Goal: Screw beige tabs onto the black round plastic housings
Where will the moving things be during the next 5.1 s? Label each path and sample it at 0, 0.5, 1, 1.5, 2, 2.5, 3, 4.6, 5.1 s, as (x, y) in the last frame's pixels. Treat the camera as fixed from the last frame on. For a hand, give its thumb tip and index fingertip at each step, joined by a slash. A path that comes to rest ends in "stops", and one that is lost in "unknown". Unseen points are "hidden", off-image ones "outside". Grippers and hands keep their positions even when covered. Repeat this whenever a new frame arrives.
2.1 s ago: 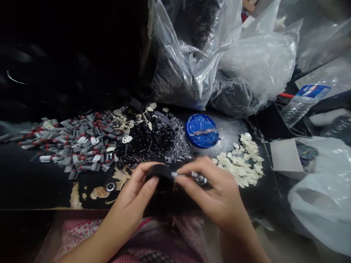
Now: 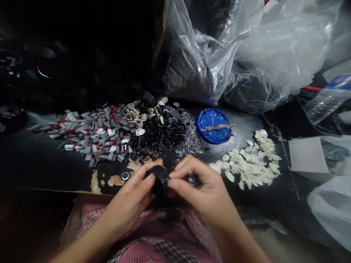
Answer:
black round plastic housing: (158, 180) (157, 180) (153, 177) (153, 179) (155, 173) (153, 168) (165, 169) (141, 163) outside
small metal screwdriver: (192, 178) (188, 192) (185, 186) (177, 186) (188, 165) (181, 173) (184, 180) hidden hidden
left hand: (155, 172)/(160, 165) (157, 171)/(161, 163) (150, 169)/(154, 165) (150, 173)/(155, 167) (152, 170)/(154, 162) (153, 166)/(156, 160) (166, 176)/(164, 164) (132, 167)/(146, 158) outside
right hand: (168, 181)/(173, 182) (173, 183)/(167, 184) (173, 190)/(167, 178) (169, 191)/(162, 188) (183, 163)/(181, 164) (173, 173)/(172, 175) (175, 174)/(171, 177) unknown

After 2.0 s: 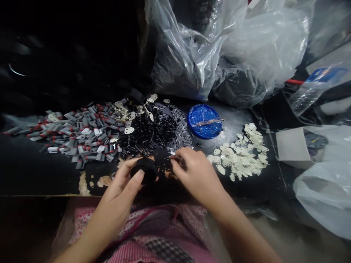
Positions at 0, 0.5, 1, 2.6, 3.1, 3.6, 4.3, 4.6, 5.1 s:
black round plastic housing: (144, 171) (143, 166) (154, 166) (129, 162) outside hidden (92, 153) (101, 147) (122, 156)
small metal screwdriver: (179, 161) (171, 169) (174, 175) hidden hidden hidden (129, 132) (140, 161) (158, 172)
left hand: (141, 168)/(143, 161) (143, 164)/(145, 158) (154, 173)/(153, 161) (119, 167)/(135, 157) outside unknown
right hand: (174, 159)/(173, 160) (163, 170)/(162, 172) (164, 171)/(161, 174) unknown

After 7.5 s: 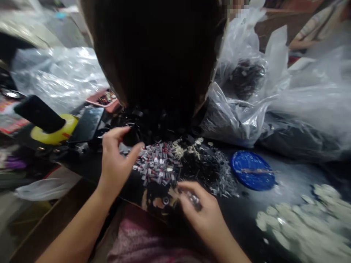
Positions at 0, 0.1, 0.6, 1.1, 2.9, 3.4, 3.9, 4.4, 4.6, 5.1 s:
black round plastic housing: (132, 137) (165, 187) (158, 184) (161, 183) hidden hidden (187, 190) (214, 191) (215, 193) (211, 203)
small metal screwdriver: (194, 200) (187, 200) (182, 168) (187, 189) (213, 200) (292, 182) (295, 182) (265, 202) (265, 204) (252, 217)
grey button with spring: hidden hidden hidden hidden hidden hidden hidden (233, 189) (233, 191) (226, 205)
left hand: (142, 150)/(133, 132) (164, 186)/(160, 162) (155, 181)/(154, 177) (159, 182)/(164, 176) unknown
right hand: (183, 198)/(178, 189) (176, 199)/(177, 191) (179, 167)/(180, 166) (175, 186)/(169, 182) (198, 197)/(199, 196) (281, 178)/(282, 180) (281, 177)/(283, 179) (241, 191)/(242, 194) (240, 191)/(239, 195) (231, 217)/(223, 205)

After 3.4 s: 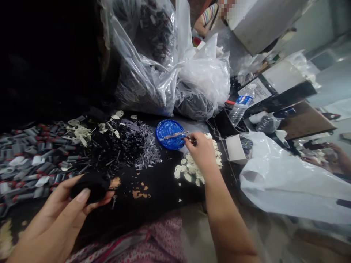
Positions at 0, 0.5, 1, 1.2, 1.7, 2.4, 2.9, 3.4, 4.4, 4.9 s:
black round plastic housing: hidden (93, 190) (128, 175) (128, 176) (123, 191) (80, 200) (87, 194) (96, 205) (97, 212) (96, 211)
small metal screwdriver: (191, 140) (192, 139) (169, 166) (169, 167) (158, 185) (123, 178) (136, 186) (131, 195) (130, 210) (132, 218)
grey button with spring: hidden hidden (145, 165) (144, 167) (137, 185) hidden hidden hidden hidden hidden
right hand: (186, 139)/(187, 140) (186, 138)/(187, 140) (152, 163)/(154, 166) (150, 164)/(151, 168) (139, 197)/(135, 186) (115, 177)/(120, 177) (117, 189)/(116, 188) (111, 199)/(108, 198) (109, 215)/(103, 215) (111, 213)/(102, 216)

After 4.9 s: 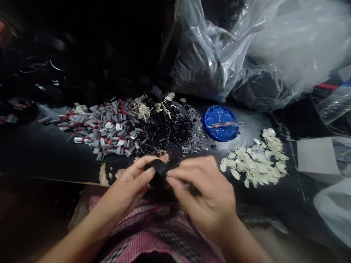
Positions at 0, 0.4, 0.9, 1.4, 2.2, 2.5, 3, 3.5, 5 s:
black round plastic housing: (157, 174) (149, 164) (151, 168) (153, 169) (159, 162) (171, 161) (172, 162) (173, 165) (166, 157)
small metal screwdriver: (192, 190) (178, 175) (180, 181) (197, 160) (190, 167) (192, 172) (191, 178) (188, 175) (195, 181)
left hand: (157, 167)/(162, 161) (149, 159)/(150, 154) (149, 162)/(153, 159) (151, 173)/(153, 160) (158, 160)/(159, 152) (168, 168)/(167, 157) (171, 169)/(173, 161) (174, 175)/(174, 161) (158, 162)/(160, 163)
right hand: (172, 179)/(167, 179) (176, 182)/(164, 166) (174, 185)/(162, 173) (188, 165)/(185, 163) (178, 164)/(177, 167) (182, 166)/(178, 167) (181, 168)/(177, 169) (181, 170)/(178, 175) (182, 176)/(177, 173)

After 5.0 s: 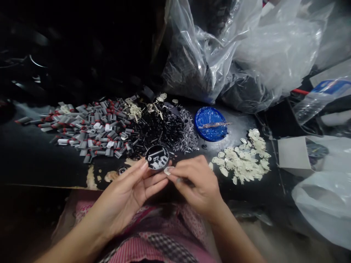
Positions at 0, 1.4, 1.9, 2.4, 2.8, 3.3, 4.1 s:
black round plastic housing: (157, 158) (3, 221) hidden hidden hidden hidden hidden
black round plastic housing: hidden outside outside (17, 113) (120, 167) (87, 166) (81, 162)
small metal screwdriver: (185, 181) hidden hidden hidden (149, 165) (124, 139) (122, 160)
left hand: (149, 163)/(151, 164) (5, 227)/(12, 209) outside (22, 121)/(27, 120) (110, 186)/(109, 170) (82, 164)/(87, 157) (79, 160)/(85, 149)
right hand: (173, 176)/(168, 174) (126, 194)/(118, 200) unknown

